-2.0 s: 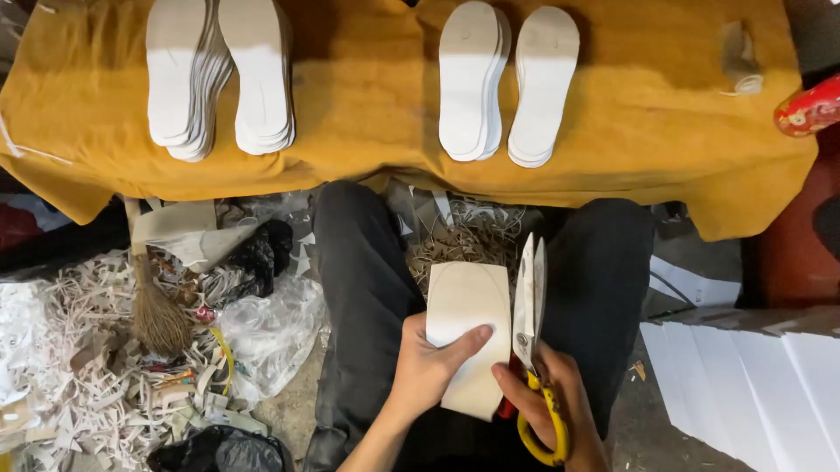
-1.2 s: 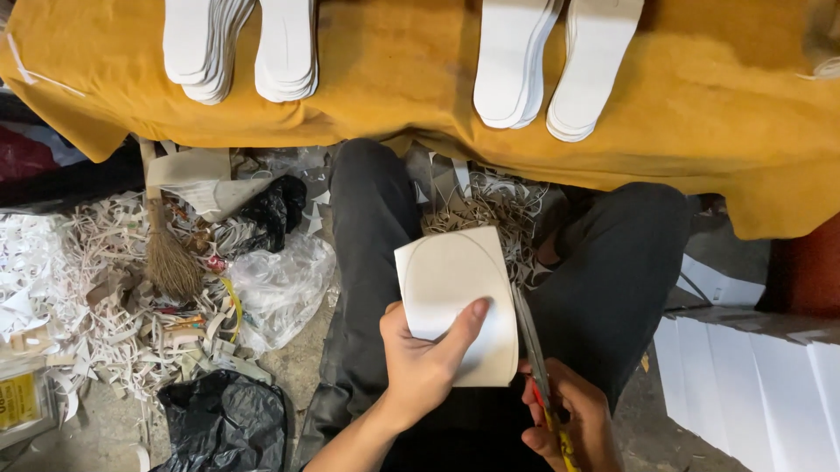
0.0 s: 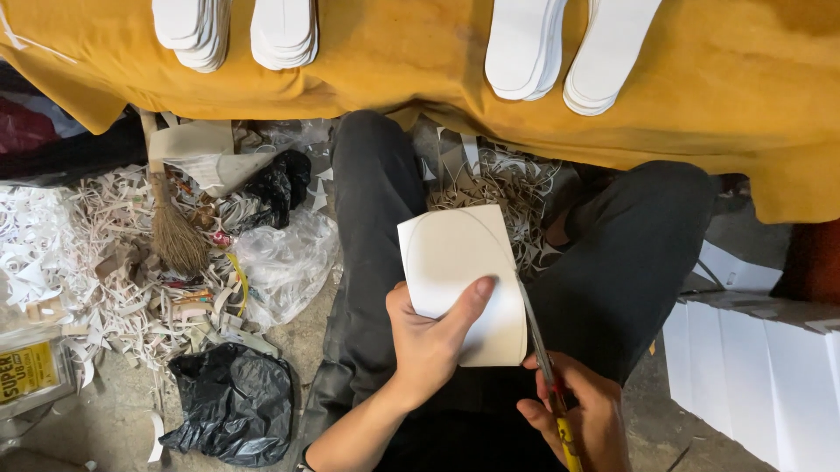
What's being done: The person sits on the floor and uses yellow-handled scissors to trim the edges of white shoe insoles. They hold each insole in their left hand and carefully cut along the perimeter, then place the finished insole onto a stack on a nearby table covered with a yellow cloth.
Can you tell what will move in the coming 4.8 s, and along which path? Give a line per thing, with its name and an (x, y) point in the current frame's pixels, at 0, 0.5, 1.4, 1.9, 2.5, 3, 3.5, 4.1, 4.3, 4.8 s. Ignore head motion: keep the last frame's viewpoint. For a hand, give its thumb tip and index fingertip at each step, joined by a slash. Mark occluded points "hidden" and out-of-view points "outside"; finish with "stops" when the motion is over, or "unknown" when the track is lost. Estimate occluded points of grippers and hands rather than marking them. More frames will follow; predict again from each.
yellow-handled scissors: (550, 384) (554, 381) (556, 381) (558, 381) (559, 384) (559, 384) (566, 381) (571, 382) (575, 380) (586, 380)
white shoe insole: (463, 291) (476, 296) (481, 297) (483, 300) (483, 313) (483, 324) (480, 327) (483, 330) (486, 333) (489, 325)
left hand: (487, 284)/(449, 325) (499, 295)/(463, 337) (499, 290)/(451, 336) (502, 302)/(466, 333) (499, 303)/(485, 325) (503, 306)/(501, 320) (500, 304)/(459, 333) (503, 313)/(487, 341) (507, 308)/(470, 341) (501, 318)/(496, 330)
right hand: (521, 398)/(526, 371) (526, 401)/(532, 376) (520, 398)/(532, 368) (518, 395)/(538, 372) (519, 393)/(537, 367) (524, 394)/(540, 359) (530, 394)/(550, 356) (535, 391)/(555, 362) (539, 396)/(566, 358) (548, 392)/(577, 357)

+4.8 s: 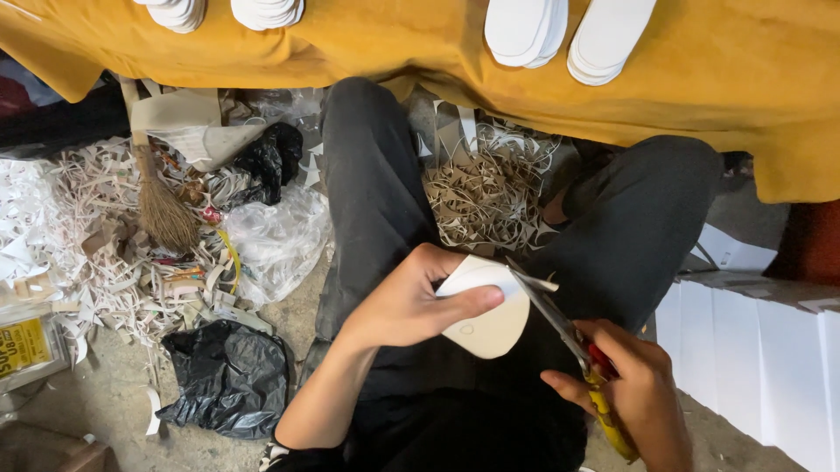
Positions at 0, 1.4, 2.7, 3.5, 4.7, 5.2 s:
yellow-handled scissors: (584, 359) (553, 345) (554, 349) (561, 349) (569, 351) (569, 354)
white shoe insole: (487, 304) (431, 278) (440, 282) (439, 264) (427, 237) (434, 236)
left hand: (500, 297)/(494, 309) (510, 261)/(532, 314) (510, 263)/(535, 318) (506, 256)/(529, 296) (515, 271)/(520, 297) (524, 282)/(518, 316)
right hand: (545, 371)/(575, 336) (515, 351)/(532, 299) (520, 362)/(537, 311) (519, 364)/(547, 325) (529, 368)/(556, 326) (526, 372)/(553, 325)

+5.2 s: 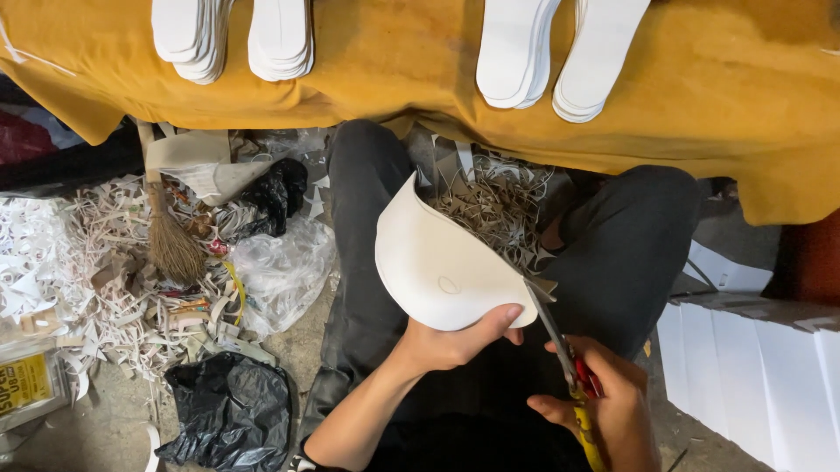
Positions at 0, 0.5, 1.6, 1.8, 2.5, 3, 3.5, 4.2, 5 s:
yellow-handled scissors: (570, 375) (575, 374) (572, 371) (571, 364) (579, 361) (559, 380) stops
white shoe insole: (437, 265) (442, 260) (459, 265) (442, 241) (509, 278) (449, 244) (450, 245) (454, 252) (470, 264)
left hand: (521, 306)/(517, 338) (514, 307)/(513, 324) (498, 289)/(486, 265) (508, 288)/(502, 271) (510, 335)/(515, 313) (484, 301)/(440, 246) (485, 300)/(440, 242) (489, 310)/(449, 257) (497, 319)/(454, 251)
right hand: (529, 395)/(553, 348) (533, 398)/(562, 349) (528, 388)/(566, 357) (525, 390)/(565, 348) (540, 352)/(563, 377) (532, 412)/(534, 365) (526, 409)/(535, 377) stops

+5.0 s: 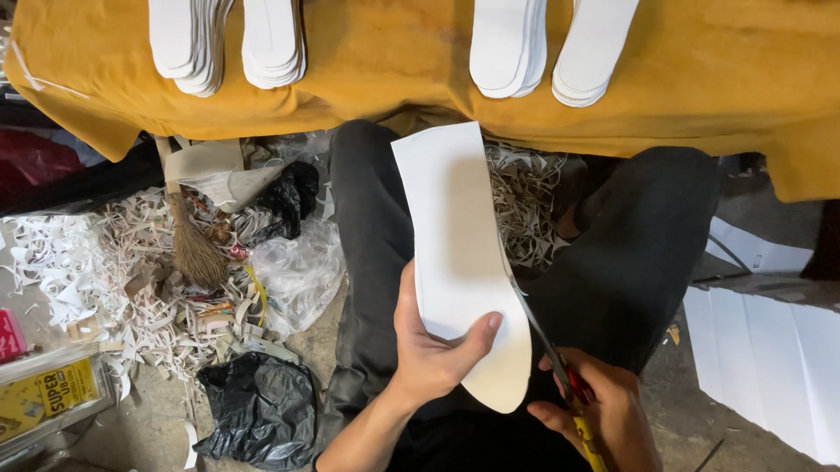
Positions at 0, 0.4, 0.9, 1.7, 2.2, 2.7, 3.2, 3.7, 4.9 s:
yellow-handled scissors: (563, 379) (561, 379) (560, 379) (557, 384) (560, 392) (563, 402) (567, 409) hidden (554, 377)
white shoe insole: (462, 262) (461, 267) (467, 272) (471, 274) (473, 288) (475, 294) (482, 303) (494, 307) (504, 339)
left hand: (492, 318)/(445, 251) (494, 326)/(444, 257) (501, 330)/(450, 260) (493, 290)/(462, 241) (499, 305)/(458, 255) (500, 304)/(454, 255) (504, 305)/(459, 250) (515, 309)/(471, 253) (519, 304)/(520, 308)
right hand: (528, 402)/(546, 375) (525, 403)/(536, 361) (523, 396)/(538, 364) (532, 398)/(537, 357) (552, 381)/(528, 366) (547, 379)/(525, 369) (546, 381)/(525, 371) (539, 384)/(523, 366) (520, 386)/(509, 368)

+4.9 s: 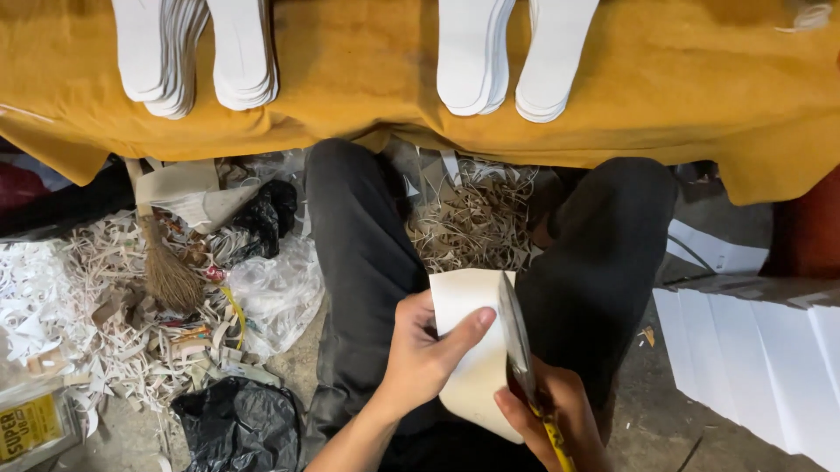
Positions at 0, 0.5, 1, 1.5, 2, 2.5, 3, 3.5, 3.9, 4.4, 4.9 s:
yellow-handled scissors: (526, 380) (542, 387) (539, 384) (539, 384) (548, 385) (560, 386) (567, 384) (548, 369) (535, 376) (540, 375) (546, 373)
white shoe insole: (475, 345) (455, 332) (460, 330) (458, 328) (456, 333) (447, 336) (450, 331) (429, 332) (415, 329) (417, 317) (420, 324)
left hand: (487, 310)/(489, 314) (468, 317)/(465, 332) (469, 308)/(457, 343) (476, 312)/(468, 337) (478, 316)/(469, 336) (476, 319)/(476, 326) (481, 327)/(478, 337) (436, 320)/(484, 318) (470, 294)/(493, 328) (479, 295)/(496, 335) (494, 298)/(495, 344)
right hand: (494, 391)/(484, 374) (516, 416)/(517, 363) (509, 402)/(522, 375) (505, 400)/(519, 373) (509, 407)/(533, 366) (524, 411)/(546, 368) (529, 406)/(555, 369) (507, 376)/(528, 356) (497, 389)/(518, 363) (501, 388)/(528, 363) (506, 386)/(530, 361)

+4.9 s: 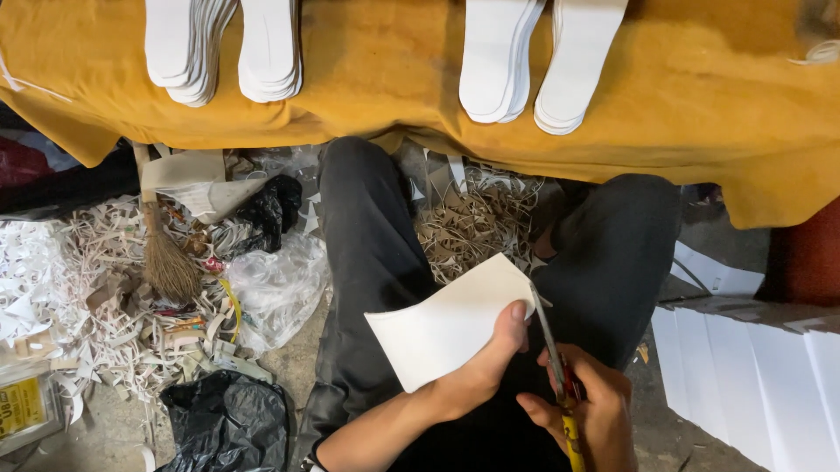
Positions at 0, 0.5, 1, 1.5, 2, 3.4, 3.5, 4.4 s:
yellow-handled scissors: (559, 382) (555, 384) (555, 384) (557, 386) (563, 385) (566, 385) (567, 385) (575, 388)
white shoe insole: (445, 324) (441, 324) (445, 319) (445, 313) (448, 314) (445, 287) (445, 286) (443, 265)
left hand: (522, 301)/(517, 348) (521, 303)/(510, 345) (516, 304)/(512, 341) (512, 300)/(517, 335) (525, 313)/(517, 314) (521, 301)/(517, 338) (521, 301)/(512, 342) (529, 314)/(515, 316)
right hand: (519, 392)/(543, 369) (514, 396)/(536, 367) (515, 393)/(539, 376) (518, 395)/(542, 378) (523, 396)/(544, 371) (528, 398)/(547, 379) (530, 397)/(551, 378) (535, 407)/(559, 369)

